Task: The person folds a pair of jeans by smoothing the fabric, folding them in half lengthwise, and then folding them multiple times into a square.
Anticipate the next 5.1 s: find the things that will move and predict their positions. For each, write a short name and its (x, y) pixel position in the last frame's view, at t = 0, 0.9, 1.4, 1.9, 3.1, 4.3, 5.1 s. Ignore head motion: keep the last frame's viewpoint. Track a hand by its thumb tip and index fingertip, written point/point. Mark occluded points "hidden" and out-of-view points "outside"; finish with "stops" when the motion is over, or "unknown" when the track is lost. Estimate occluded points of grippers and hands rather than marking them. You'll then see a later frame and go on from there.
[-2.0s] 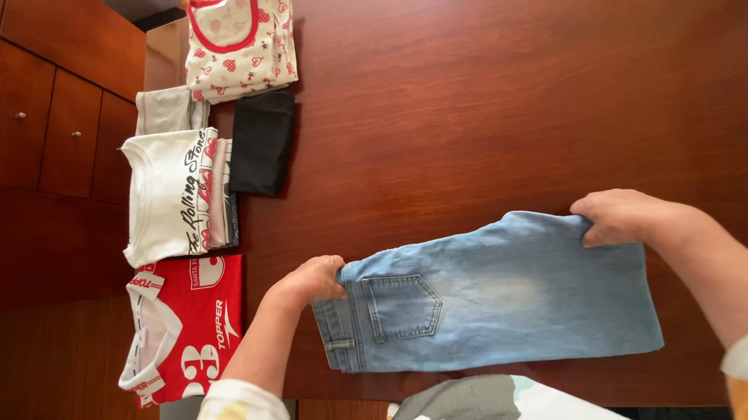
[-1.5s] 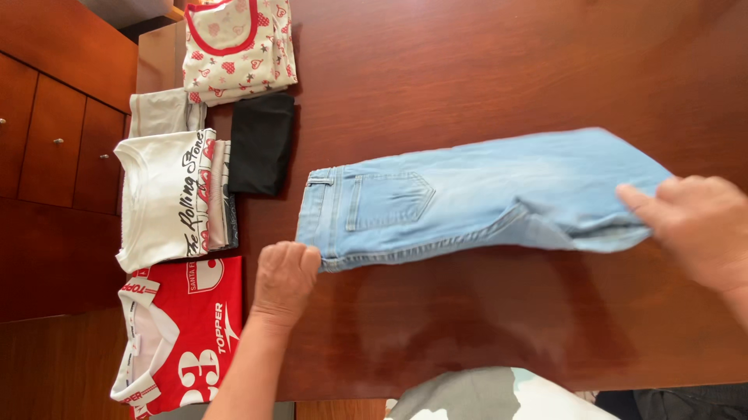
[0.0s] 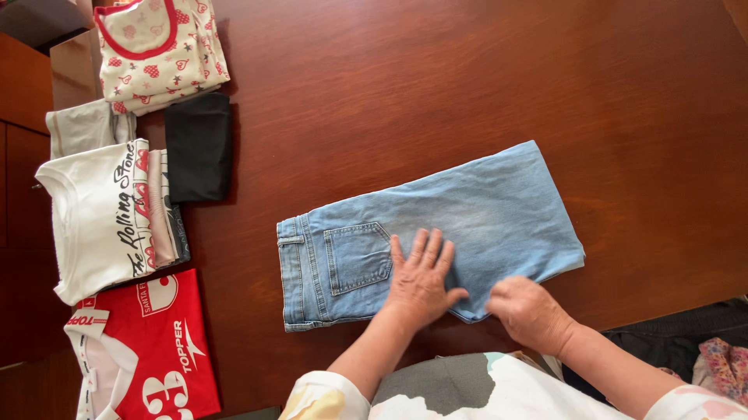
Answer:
light blue jeans: (435, 231) (433, 235) (426, 245) (426, 245) (430, 242) (434, 246) (333, 267)
left hand: (466, 293)/(448, 242) (478, 325)/(457, 258) (473, 344)/(453, 274) (392, 292)/(367, 261) (460, 230)/(441, 191) (434, 241)/(402, 209) (403, 289)/(399, 259)
right hand: (490, 303)/(486, 306) (496, 242)/(518, 201) (495, 235)/(530, 189) (407, 283)/(409, 242) (532, 212)/(555, 206) (528, 203)/(555, 177) (371, 259)/(366, 254)

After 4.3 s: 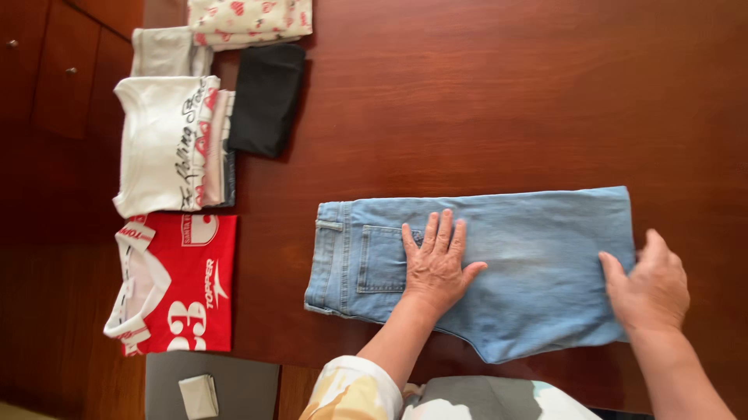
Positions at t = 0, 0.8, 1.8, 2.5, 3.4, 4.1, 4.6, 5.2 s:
light blue jeans: (479, 268) (390, 273) (352, 273) (376, 253) (372, 246) (496, 277) (483, 276) (491, 189)
left hand: (482, 265)/(459, 222) (434, 303)/(440, 272) (343, 292)/(358, 281) (328, 294)/(369, 294) (384, 283)/(384, 270) (460, 255)/(456, 210) (372, 243)/(365, 227) (330, 222)/(337, 233)
right hand: (601, 255)/(645, 236) (416, 276)/(411, 267) (388, 227)/(394, 216) (433, 243)/(433, 239) (424, 207)/(445, 171) (744, 316)/(671, 299) (610, 253)/(613, 245) (668, 220)/(666, 207)

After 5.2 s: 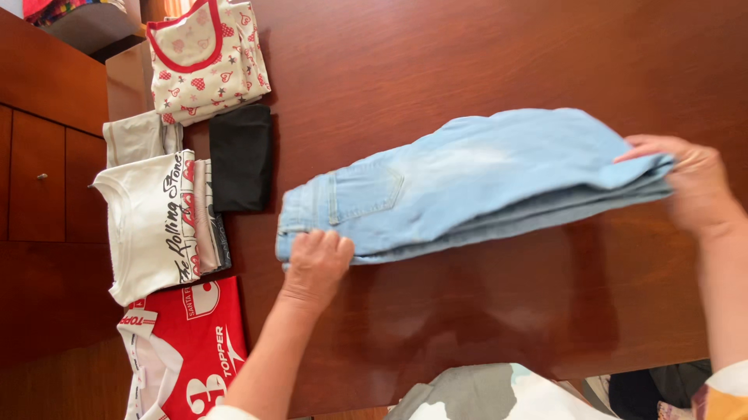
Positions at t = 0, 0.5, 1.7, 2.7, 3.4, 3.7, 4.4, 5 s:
light blue jeans: (467, 184) (448, 232) (456, 225) (462, 237) (380, 251) (369, 250) (389, 257) (398, 248)
left hand: (329, 251)/(338, 260) (373, 279)/(368, 264) (390, 217)/(393, 203) (459, 275)/(449, 248) (384, 260)/(409, 245) (300, 275)/(334, 268) (337, 268)/(336, 271) (359, 266)/(367, 274)
right hand: (629, 172)/(623, 161) (548, 192)/(547, 161) (412, 234)/(419, 201) (575, 215)/(585, 210) (366, 276)/(353, 226) (319, 293)/(324, 248) (422, 236)/(442, 221) (368, 288)/(369, 253)

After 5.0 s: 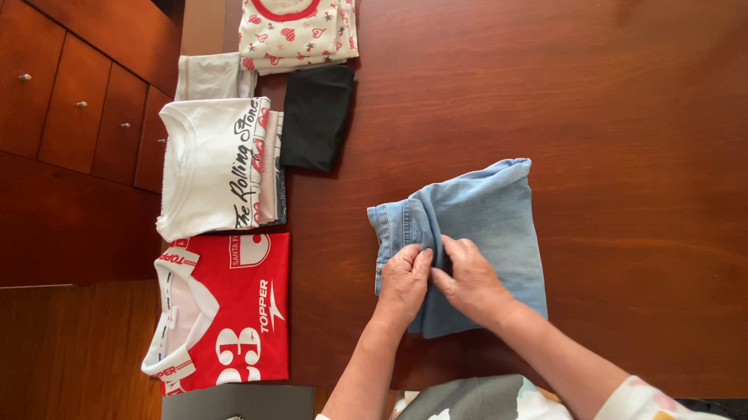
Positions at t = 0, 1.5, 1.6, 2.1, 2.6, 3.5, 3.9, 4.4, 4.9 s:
light blue jeans: (467, 239) (534, 249) (534, 253) (525, 255) (534, 251) (537, 244) (527, 242) (543, 244) (536, 246)
left hand: (426, 249)/(433, 259) (396, 248)/(383, 253) (395, 249)/(378, 251) (377, 249)/(373, 262) (389, 244)/(384, 231) (364, 278)/(378, 272) (379, 277)/(368, 267) (513, 207)/(505, 188) (523, 197)/(510, 182)
right hand: (431, 273)/(436, 239) (661, 242)/(668, 255) (661, 241)/(685, 255) (672, 236)/(681, 256) (682, 233)/(673, 220) (711, 235)/(692, 228) (511, 260)/(521, 225) (611, 252)/(624, 225) (658, 219)/(674, 217)

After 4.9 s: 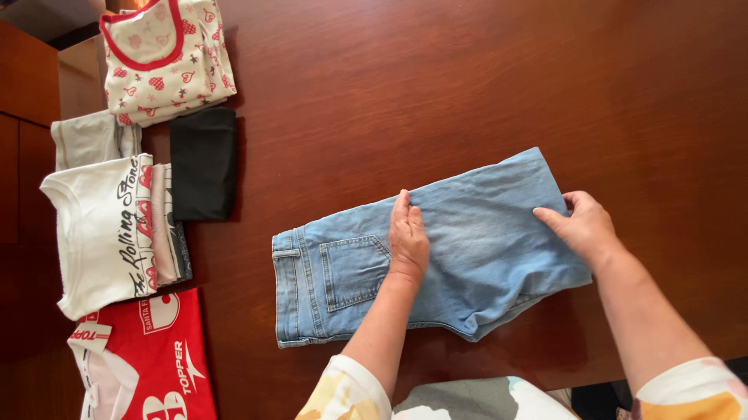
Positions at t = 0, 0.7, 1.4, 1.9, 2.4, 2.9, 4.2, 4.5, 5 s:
light blue jeans: (438, 254) (347, 290) (311, 311) (313, 338) (372, 281) (407, 270) (439, 291) (435, 286) (429, 287)
left hand: (413, 211)/(405, 194) (387, 243)/(400, 227) (277, 397)/(320, 362) (288, 394)/(305, 379) (328, 324)/(339, 319) (342, 319)/(350, 342) (356, 230)/(360, 251) (353, 229)/(355, 246) (378, 236)/(366, 223)
right hand: (537, 211)/(555, 205) (321, 290)/(329, 284) (232, 300)/(250, 297) (340, 292)/(356, 289) (433, 245)/(448, 266) (486, 266)/(498, 299) (469, 195)/(485, 221) (469, 194)/(480, 209) (454, 211)/(461, 193)

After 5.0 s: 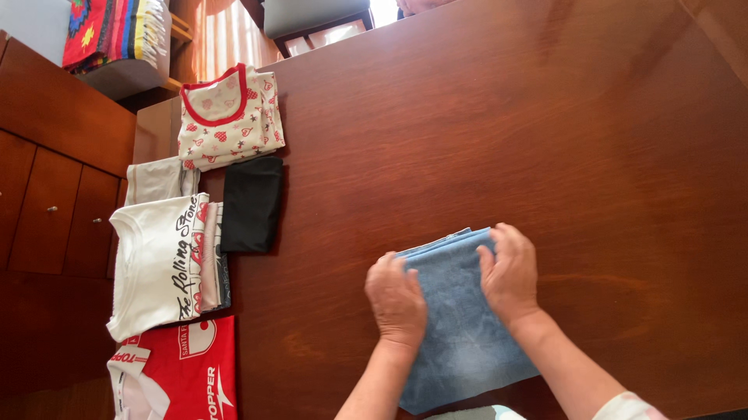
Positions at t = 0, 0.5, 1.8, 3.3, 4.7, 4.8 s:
light blue jeans: (458, 321) (443, 311) stops
left hand: (411, 272)/(400, 259) (440, 290)/(427, 258) (403, 275)/(374, 255) (447, 331)/(421, 294) (442, 348)/(420, 311) (441, 348)/(415, 310)
right hand: (479, 251)/(485, 235) (437, 288)/(429, 260) (462, 258)/(476, 226) (452, 303)/(475, 253) (454, 346)/(471, 290) (456, 344)/(478, 286)

